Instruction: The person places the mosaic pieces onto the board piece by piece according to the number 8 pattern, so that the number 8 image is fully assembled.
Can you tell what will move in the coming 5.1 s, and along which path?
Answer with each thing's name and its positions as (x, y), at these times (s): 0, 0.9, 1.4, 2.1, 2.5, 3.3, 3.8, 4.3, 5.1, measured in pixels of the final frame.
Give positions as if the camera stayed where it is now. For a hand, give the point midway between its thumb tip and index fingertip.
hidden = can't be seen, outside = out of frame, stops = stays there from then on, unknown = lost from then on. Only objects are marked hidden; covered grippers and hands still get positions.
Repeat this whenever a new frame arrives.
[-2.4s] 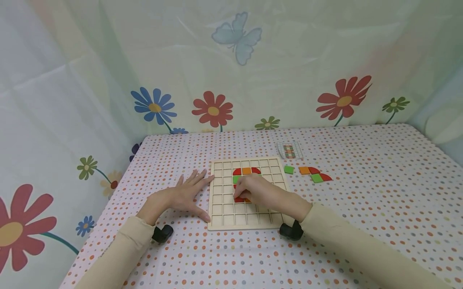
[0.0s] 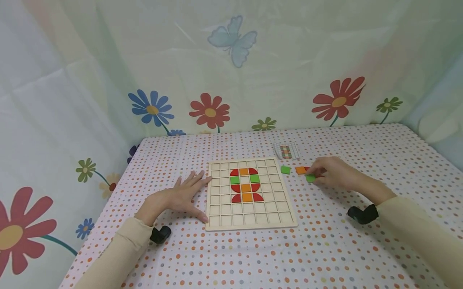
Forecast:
green square tile: (311, 178) (313, 178) (287, 187) (258, 206) stops
green square tile: (286, 169) (286, 169) (286, 169) (286, 169) (286, 169) (286, 169) (285, 169) (285, 169) (263, 175)
right hand: (321, 180) (322, 180) (295, 189) (265, 205) (265, 206) (271, 197) (293, 169) (293, 171) (271, 177)

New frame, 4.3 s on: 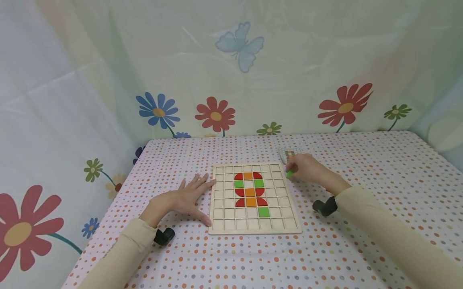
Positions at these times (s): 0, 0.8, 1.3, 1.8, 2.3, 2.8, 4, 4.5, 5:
green square tile: (289, 174) (268, 180) (241, 209) stops
right hand: (298, 177) (275, 182) (247, 210) (247, 212) (246, 213) (249, 212) (341, 191) (341, 192) (344, 194)

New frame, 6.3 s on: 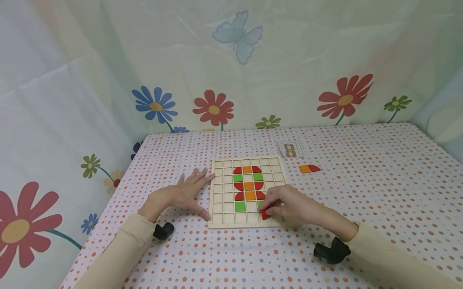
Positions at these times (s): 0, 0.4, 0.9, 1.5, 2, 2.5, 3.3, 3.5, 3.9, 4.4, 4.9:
red quarter-circle tile: (314, 168) (314, 168) (314, 168) (314, 168) (314, 168) (316, 167) (307, 175) (298, 178) (263, 198) (239, 214) (240, 218)
right hand: (271, 213) (270, 215) (270, 217) (294, 195) (321, 169) (323, 170) (313, 180) (303, 184) (270, 204) (248, 216) (247, 218)

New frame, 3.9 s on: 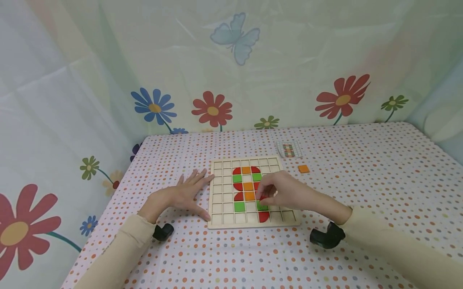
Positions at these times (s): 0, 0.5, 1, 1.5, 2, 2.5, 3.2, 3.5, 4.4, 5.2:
red quarter-circle tile: (263, 198) (238, 214) (239, 218) stops
orange square tile: (303, 169) (303, 169) (303, 169) (303, 169) (303, 169) (303, 169) (303, 168) (303, 168) (289, 175) (251, 217)
right hand: (269, 204) (248, 217) (246, 218) (247, 216) (250, 217) (255, 213) (310, 171) (312, 169) (297, 176) (258, 215)

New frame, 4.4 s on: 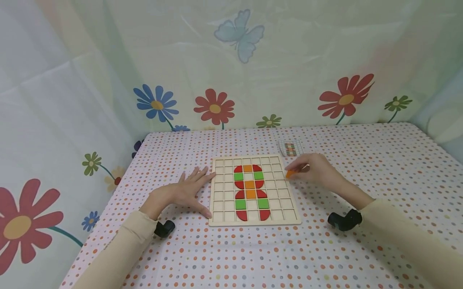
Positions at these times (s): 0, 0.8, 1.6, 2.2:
orange square tile: (291, 173) (252, 215) stops
right hand: (298, 175) (259, 214) stops

